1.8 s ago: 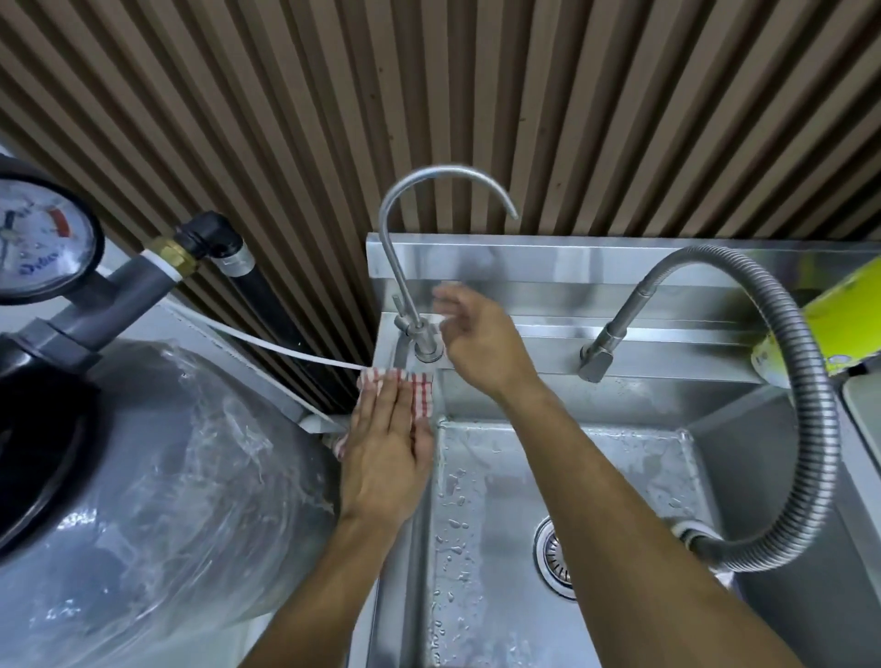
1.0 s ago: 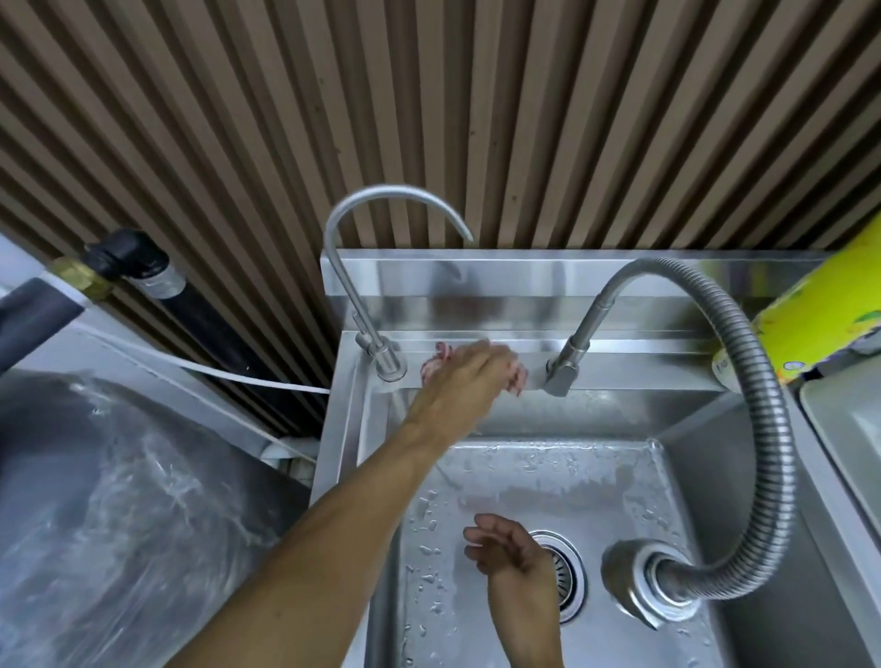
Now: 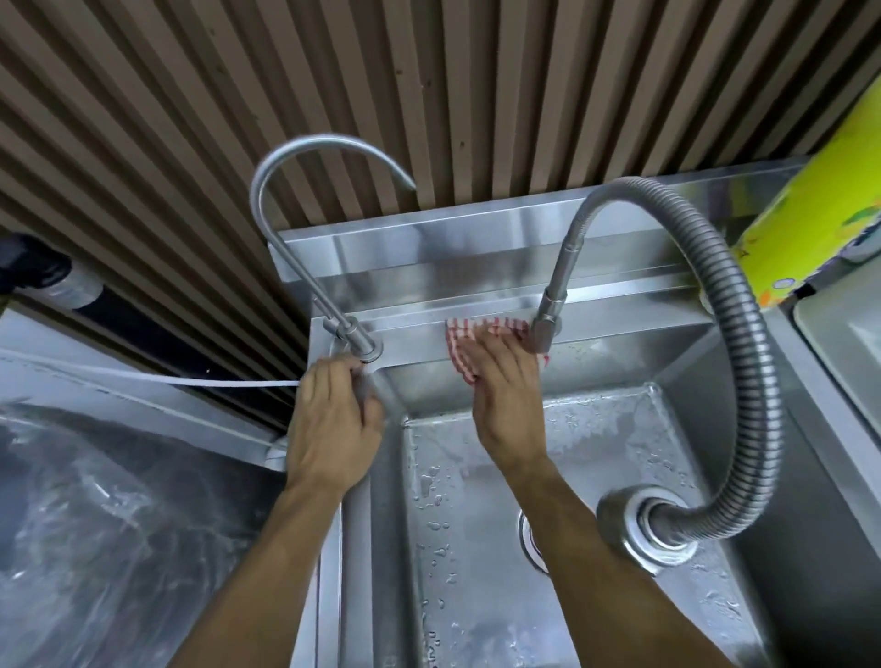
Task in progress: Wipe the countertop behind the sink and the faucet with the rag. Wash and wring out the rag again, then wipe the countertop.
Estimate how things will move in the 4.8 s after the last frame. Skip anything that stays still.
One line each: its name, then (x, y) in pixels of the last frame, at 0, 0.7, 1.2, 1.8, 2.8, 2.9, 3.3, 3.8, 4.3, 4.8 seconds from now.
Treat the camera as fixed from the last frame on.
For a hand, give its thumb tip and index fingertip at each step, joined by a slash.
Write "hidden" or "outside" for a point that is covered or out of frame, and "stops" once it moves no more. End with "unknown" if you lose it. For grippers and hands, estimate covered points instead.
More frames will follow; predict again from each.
red and white checkered rag: (490, 344) (484, 367) (403, 390) (385, 527) outside outside outside outside (620, 565) (603, 570)
left hand: (367, 397)/(355, 375) (356, 376)/(340, 342) (352, 375)/(343, 342) (351, 374)/(343, 340) (372, 570)/(352, 498) (373, 585)/(352, 512) (370, 610)/(346, 536) (475, 580)/(416, 518) (599, 333)/(564, 343) (539, 361)/(572, 412)
right hand: (485, 376)/(472, 339) (494, 370)/(513, 334) (436, 362)/(421, 380) (387, 495)/(368, 534) outside outside outside outside (638, 509)/(597, 527) (630, 557)/(570, 523)

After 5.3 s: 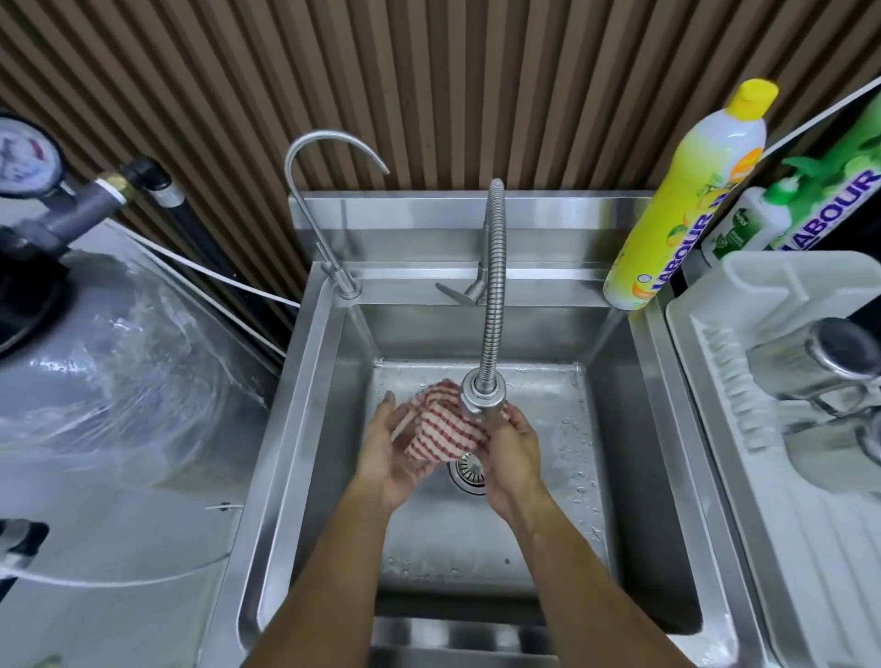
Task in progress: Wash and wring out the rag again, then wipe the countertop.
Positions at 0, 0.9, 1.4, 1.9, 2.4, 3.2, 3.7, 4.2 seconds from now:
red and white checkered rag: (443, 426) (462, 439) (475, 450) (471, 435) (478, 413) (447, 453) (450, 444) (491, 442)
left hand: (415, 397)/(435, 412) (478, 447)/(463, 422) (472, 422)/(470, 406) (471, 405)/(461, 409) (466, 407)/(449, 406) (433, 427)/(448, 414) (476, 426)/(461, 426) (489, 390)/(502, 395)
right hand: (473, 407)/(474, 403) (481, 434)/(470, 414) (478, 434)/(475, 410) (504, 398)/(508, 414) (518, 382)/(511, 384) (494, 441)/(489, 409) (492, 421)/(492, 418) (494, 393)/(485, 398)

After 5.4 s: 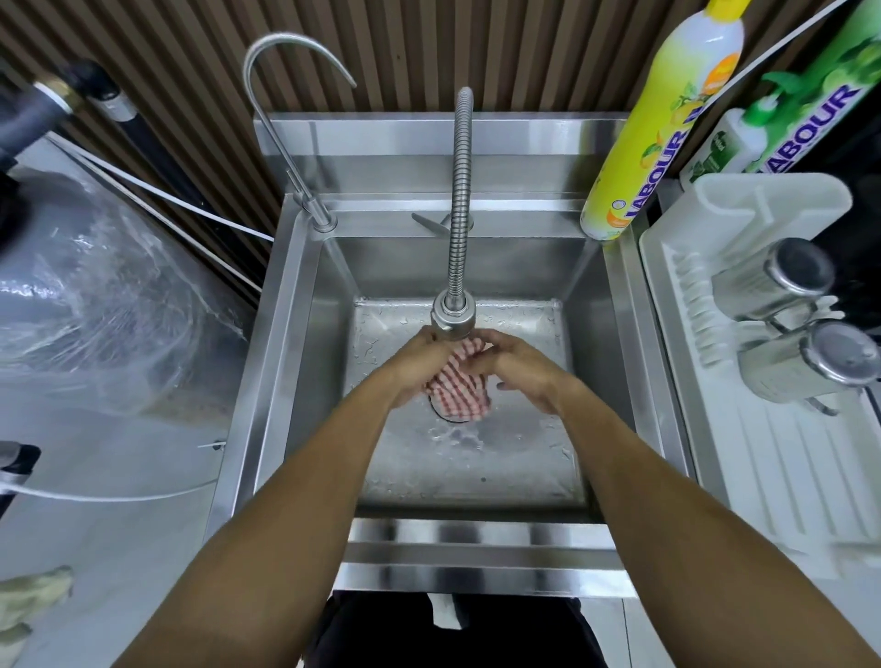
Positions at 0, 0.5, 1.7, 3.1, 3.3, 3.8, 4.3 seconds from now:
red and white checkered rag: (460, 383) (460, 366) (449, 367) (453, 367) (441, 408) (435, 393) (471, 385)
left hand: (469, 337)/(471, 344) (460, 349)/(461, 344) (439, 229)/(435, 228) (434, 319)/(442, 350) (444, 349)/(448, 368) (435, 316)/(440, 362) (419, 368)/(408, 397)
right hand: (461, 368)/(460, 340) (472, 335)/(461, 344) (444, 348)/(452, 339) (507, 326)/(494, 341) (447, 392)/(442, 397) (447, 388)/(441, 394) (454, 396)/(453, 377)

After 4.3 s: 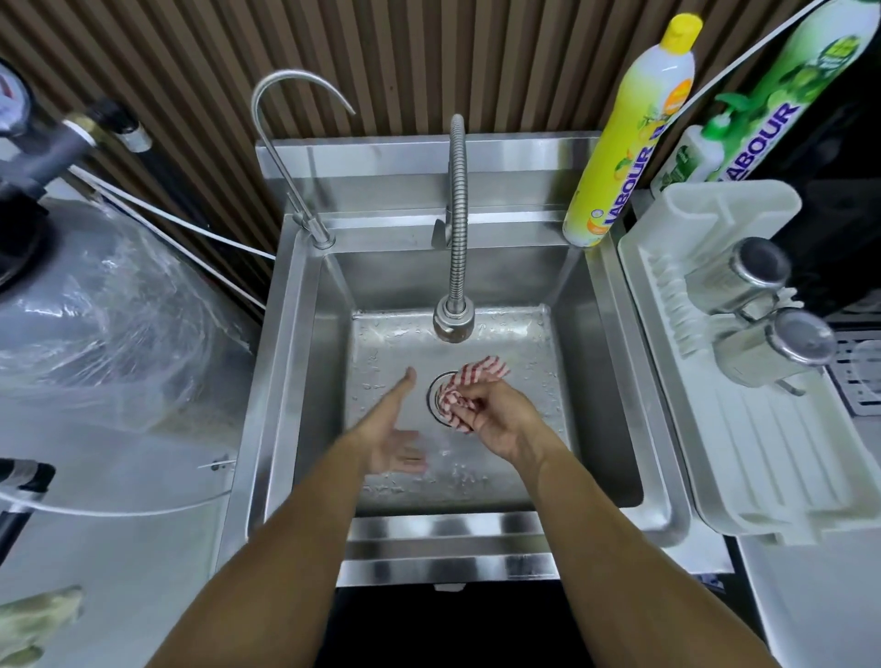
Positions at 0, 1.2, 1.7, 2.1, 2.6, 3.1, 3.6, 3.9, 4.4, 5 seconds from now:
red and white checkered rag: (471, 386) (453, 388) (455, 400) (459, 392) (453, 374) (467, 396) (451, 388) (454, 381) (454, 380) (451, 387)
left hand: (421, 371)/(410, 402) (454, 373)/(465, 387) (478, 442)/(464, 424) (451, 381)/(454, 374) (448, 413)/(439, 406) (470, 417)/(460, 410) (438, 376)/(438, 380) (440, 371)/(441, 373) (437, 367)/(436, 373) (440, 374)/(441, 373)
right hand: (455, 397)/(453, 379) (455, 413)/(459, 391) (474, 392)/(470, 384) (470, 413)/(471, 413) (461, 412)/(461, 342) (479, 385)/(476, 387) (454, 400)/(460, 399) (471, 404)/(465, 409) (475, 406)/(473, 401) (472, 413)/(468, 408)

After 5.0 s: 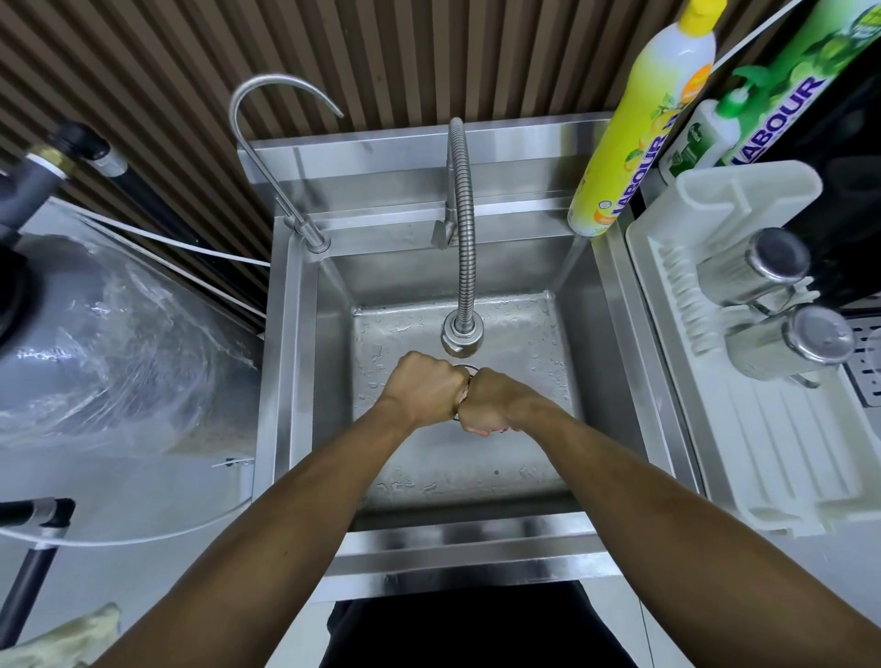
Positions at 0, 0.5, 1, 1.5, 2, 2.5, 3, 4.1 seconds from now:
red and white checkered rag: (461, 395) (459, 391) (455, 390) (520, 428) (638, 500) (816, 595) outside (880, 616)
left hand: (449, 382)/(450, 379) (439, 382)/(441, 384) (453, 396)/(448, 378) (485, 440)/(484, 418) (666, 466)/(655, 456) outside/(842, 537) outside (794, 581)/(819, 533)
right hand: (484, 423)/(480, 419) (467, 397)/(473, 392) (460, 397)/(469, 392) (513, 421)/(519, 440) (654, 497)/(664, 520) outside/(868, 562) outside (839, 617)/(864, 576)

